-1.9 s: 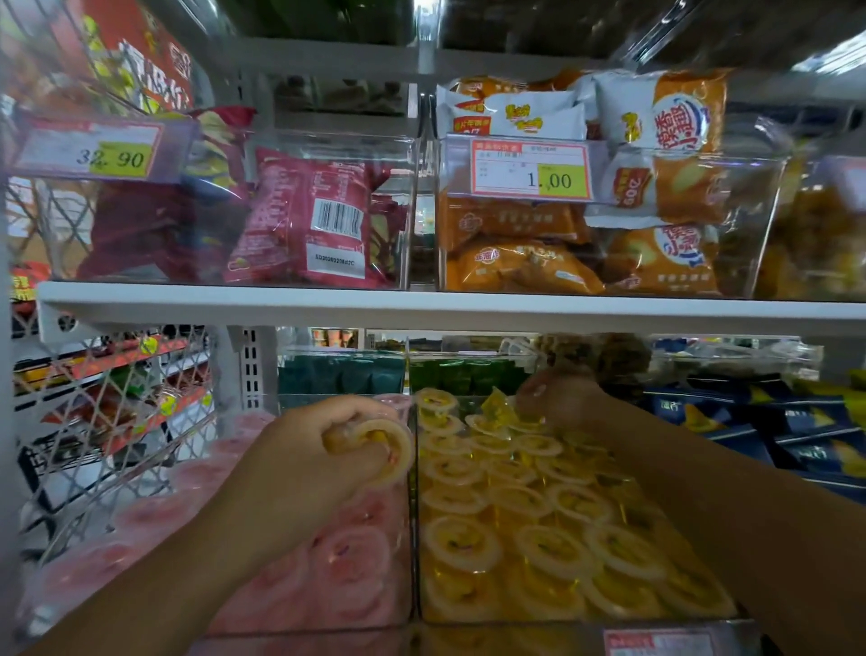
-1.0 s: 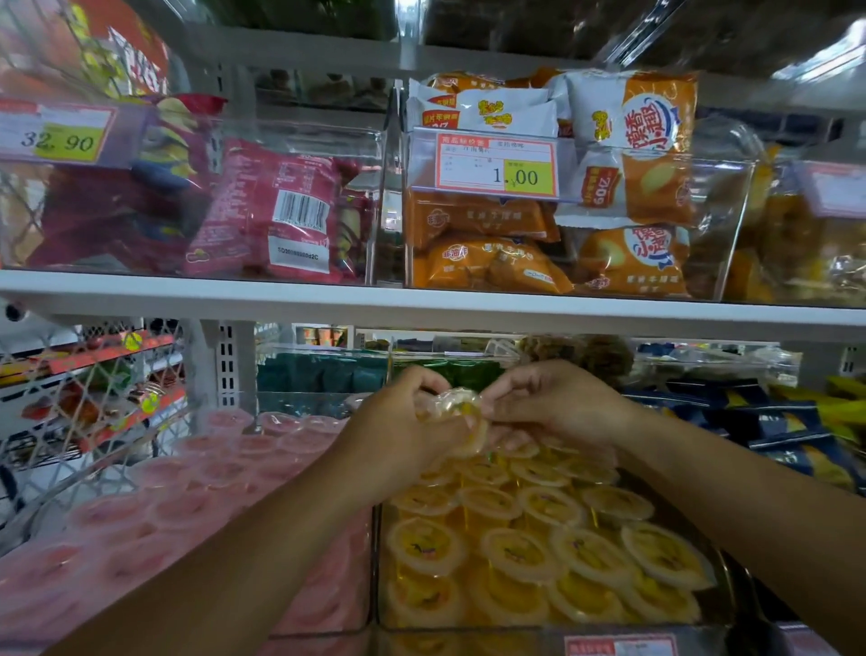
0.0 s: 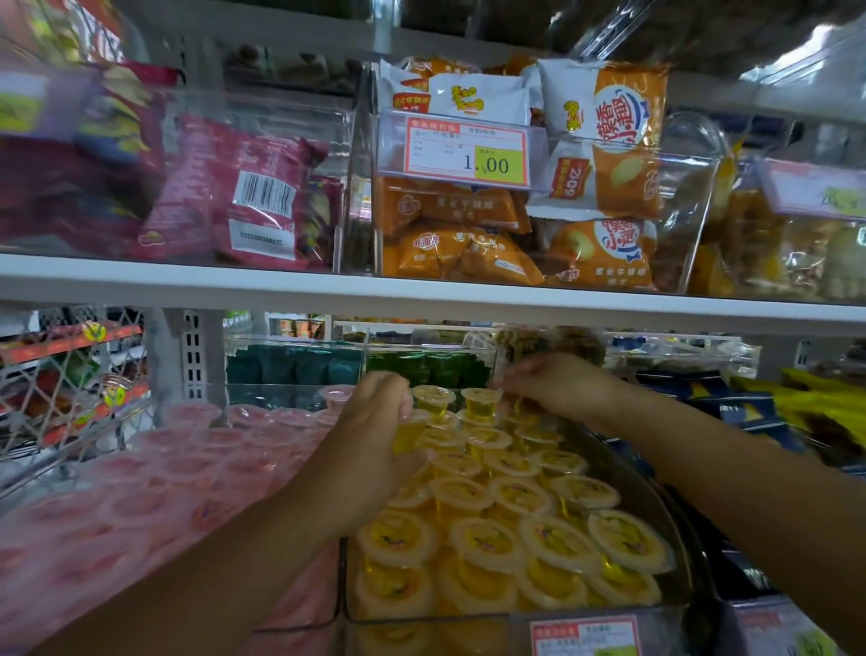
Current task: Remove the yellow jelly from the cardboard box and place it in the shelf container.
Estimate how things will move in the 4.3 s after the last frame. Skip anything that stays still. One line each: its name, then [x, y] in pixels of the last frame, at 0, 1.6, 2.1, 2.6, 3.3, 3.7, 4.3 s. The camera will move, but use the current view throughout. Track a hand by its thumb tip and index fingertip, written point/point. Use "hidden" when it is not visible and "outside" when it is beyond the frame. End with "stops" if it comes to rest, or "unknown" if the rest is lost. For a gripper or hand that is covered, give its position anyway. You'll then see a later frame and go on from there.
left hand: [436, 443]/[409, 423] outside outside outside outside outside outside
right hand: [496, 375]/[491, 391] outside outside outside outside outside outside

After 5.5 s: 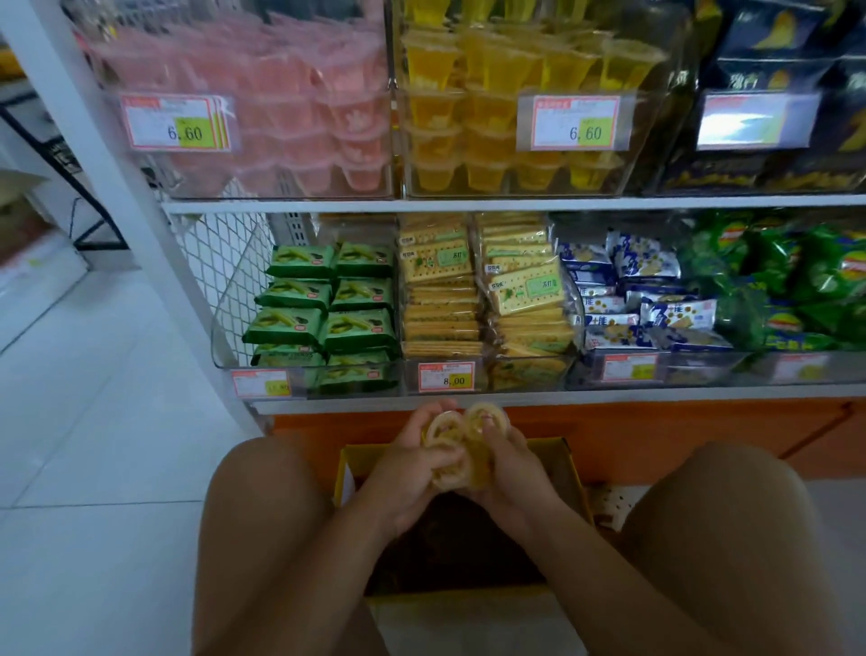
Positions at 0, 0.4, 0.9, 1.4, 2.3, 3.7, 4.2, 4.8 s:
yellow jelly cup: [486, 425] [523, 390] [532, 84] [487, 1] [529, 6] [526, 4] [526, 4] hidden
yellow jelly cup: [479, 467] [530, 439] [582, 129] hidden hidden outside outside outside
yellow jelly cup: [445, 434] [419, 394] [385, 145] outside outside outside outside outside
yellow jelly cup: [451, 471] [421, 429] [376, 214] hidden hidden hidden hidden hidden
left hand: [465, 454]/[465, 410] [428, 386]/[433, 368] [400, 127]/[417, 102] outside outside outside outside outside
right hand: [482, 421]/[474, 417] [520, 387]/[512, 395] [528, 64]/[537, 92] outside [551, 2]/outside outside outside outside

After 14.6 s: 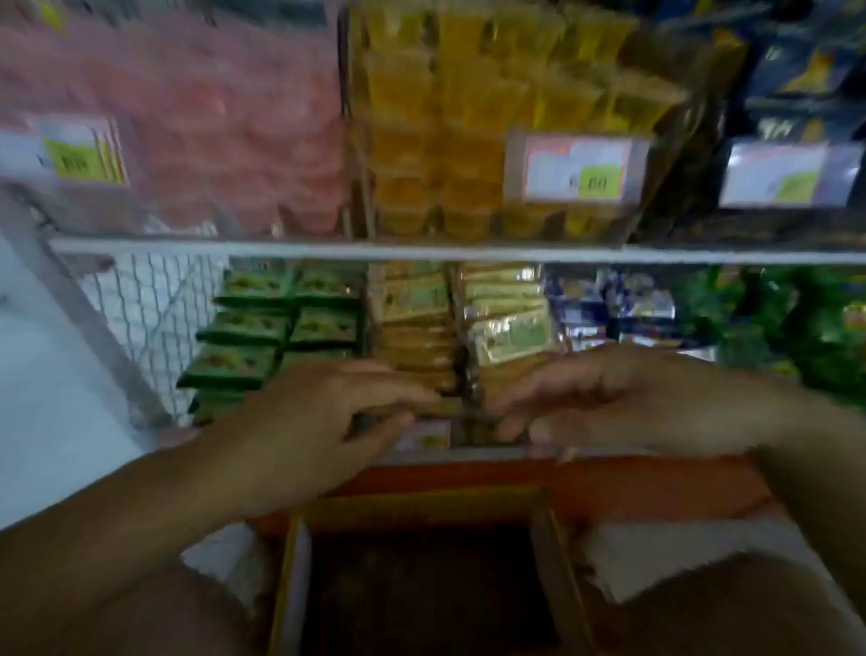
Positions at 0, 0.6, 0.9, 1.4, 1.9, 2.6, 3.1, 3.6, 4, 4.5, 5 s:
yellow jelly cup: hidden hidden hidden outside outside outside [437, 628] [433, 615] [430, 595] [443, 567] [497, 440]
yellow jelly cup: hidden hidden hidden [504, 619] [481, 636] hidden hidden hidden [456, 616] [469, 606] [532, 486]
yellow jelly cup: hidden hidden hidden hidden hidden hidden hidden [332, 605] [395, 612] [393, 562] [416, 437]
yellow jelly cup: hidden hidden hidden hidden outside hidden hidden hidden [392, 634] [388, 613] [391, 497]
left hand: [425, 418]/[452, 398] [366, 637]/[367, 618] [365, 652]/[366, 642] outside/[408, 636] [397, 655]/[396, 641] [345, 603]/[337, 592] [347, 597]/[321, 589] [335, 604]/[328, 602] [405, 584]/[408, 577] [404, 566]/[399, 522] [422, 424]/[424, 386]
right hand: [532, 427]/[485, 409] [502, 612]/[507, 617] [479, 637]/[479, 655] [500, 620]/[504, 609] [466, 646]/[475, 648] outside/[447, 649] [438, 628]/[440, 622] [436, 617]/[436, 606] [430, 599]/[429, 577] [445, 565]/[440, 541] [505, 433]/[498, 427]

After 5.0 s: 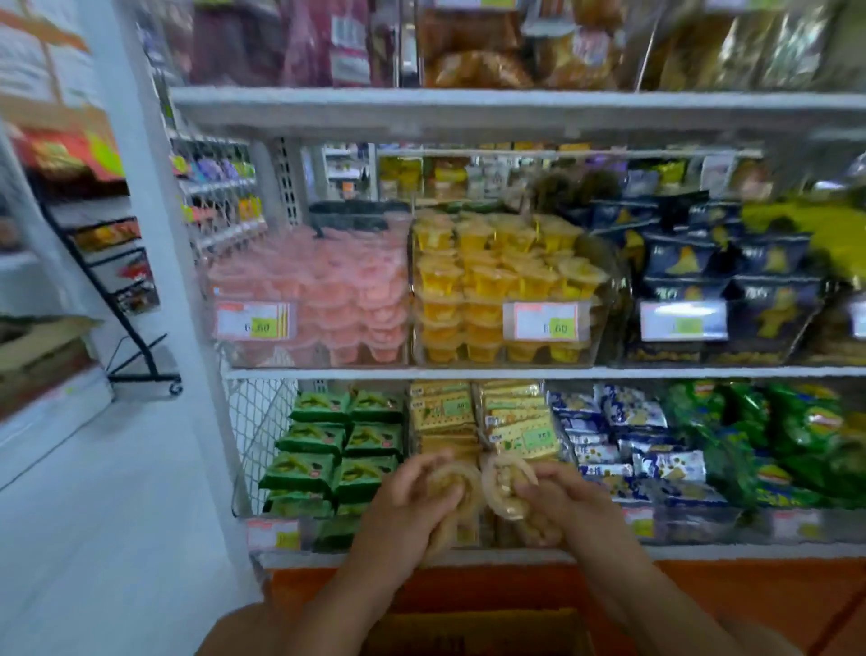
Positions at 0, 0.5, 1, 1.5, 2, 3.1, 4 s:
yellow jelly cup: [509, 486] [465, 219] [462, 206] hidden hidden hidden hidden
yellow jelly cup: [537, 523] [509, 346] [489, 219] [502, 230] hidden hidden hidden
yellow jelly cup: [455, 490] [380, 281] [359, 279] [394, 286] [456, 268] hidden hidden
yellow jelly cup: [438, 534] [368, 324] [347, 318] [381, 324] [441, 307] [534, 227] [567, 222]
left hand: [458, 479]/[459, 454] [383, 271]/[385, 258] [371, 266]/[365, 255] [403, 277]/[401, 264] [454, 257]/[468, 250] [515, 217]/[511, 182] [536, 222]/[546, 183]
right hand: [515, 483]/[511, 482] [465, 211]/[479, 224] [467, 189]/[479, 203] [487, 225]/[486, 231] [467, 257]/[464, 270] [562, 224]/[546, 237] [606, 209]/[598, 214]

